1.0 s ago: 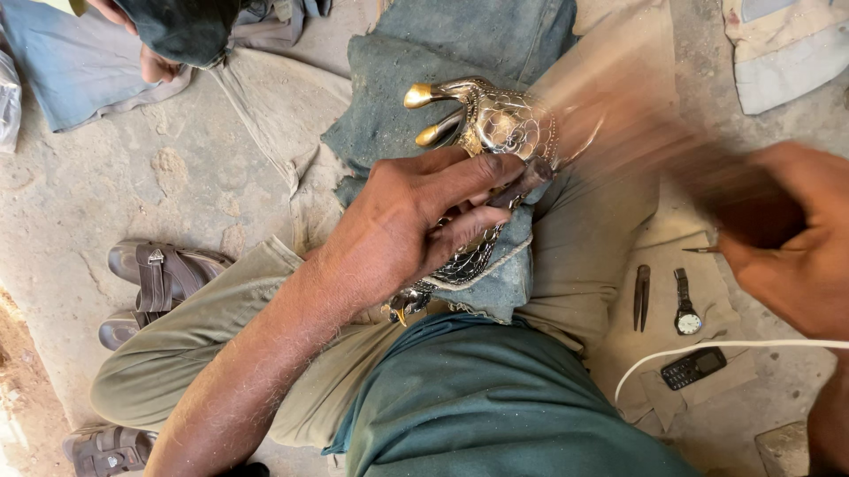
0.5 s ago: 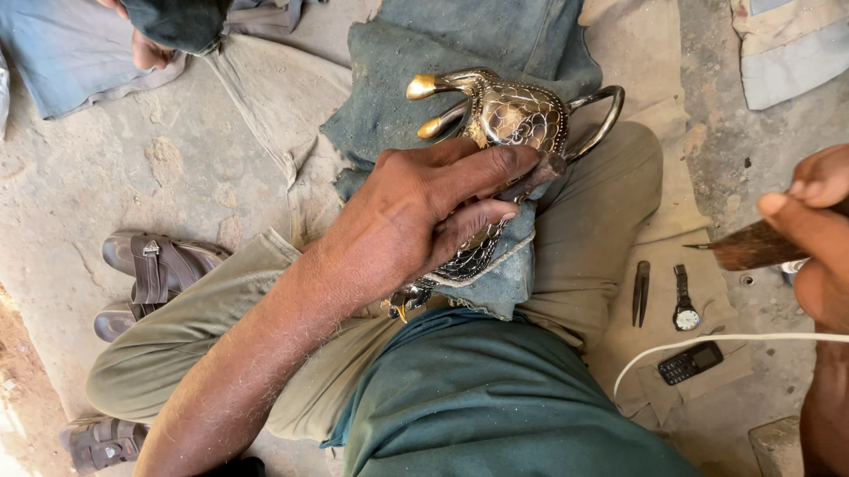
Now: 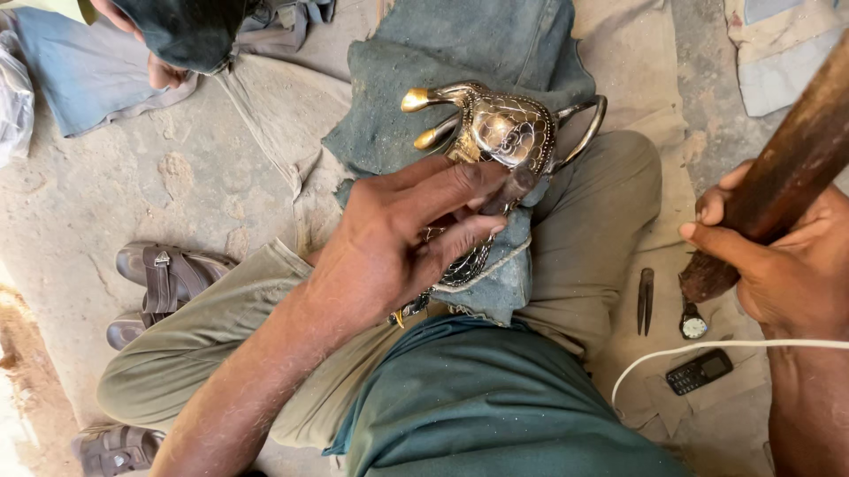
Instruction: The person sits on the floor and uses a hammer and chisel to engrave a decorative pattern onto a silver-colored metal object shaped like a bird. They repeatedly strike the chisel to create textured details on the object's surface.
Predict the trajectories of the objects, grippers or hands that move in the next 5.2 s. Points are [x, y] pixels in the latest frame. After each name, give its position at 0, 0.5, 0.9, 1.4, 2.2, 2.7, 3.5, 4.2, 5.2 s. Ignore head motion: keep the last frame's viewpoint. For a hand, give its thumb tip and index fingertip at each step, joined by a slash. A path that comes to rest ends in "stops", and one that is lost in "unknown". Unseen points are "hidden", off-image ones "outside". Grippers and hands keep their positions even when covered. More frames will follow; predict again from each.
wooden mallet stick: [789, 166] [784, 100] [663, 177] [688, 129] [738, 126] [619, 174] [659, 140] [613, 119] [698, 46]
small metal chisel: [504, 193] [488, 189] [487, 199] [501, 189] [354, 216] [425, 339] [490, 133] [497, 136] [506, 132]
left hand: [500, 232]/[505, 178] [491, 228]/[481, 172] [496, 226]/[489, 171] [495, 228]/[493, 175] [390, 252]/[362, 212] [468, 353]/[466, 329] [486, 182]/[489, 114] [495, 180]/[499, 106] [495, 174]/[509, 100]
right hand: [692, 225]/[721, 197] [742, 201]/[749, 178] [723, 180]/[730, 161] [732, 190]/[736, 154] [642, 176]/[664, 142] [562, 190]/[582, 164] [604, 177]/[622, 138] [701, 181]/[690, 131] [669, 169]/[666, 126]

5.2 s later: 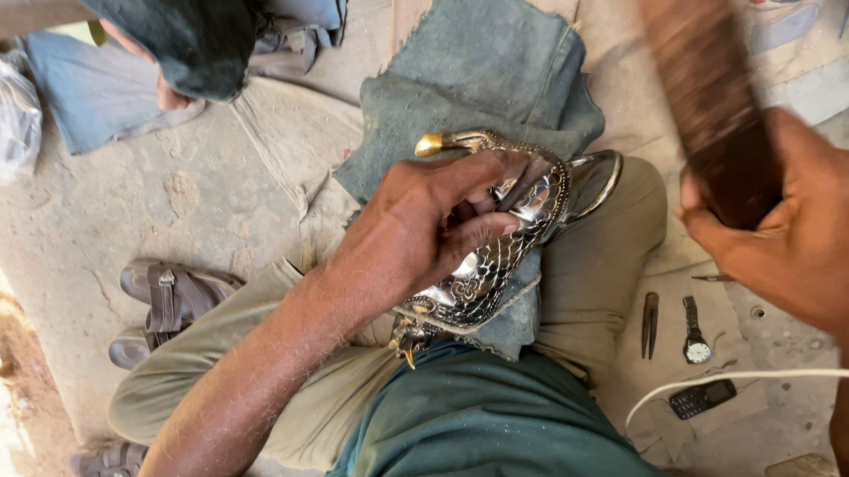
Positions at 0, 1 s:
wooden mallet stick: [710, 99] [755, 102]
right hand: [680, 215]/[677, 174] [685, 204]/[700, 154]

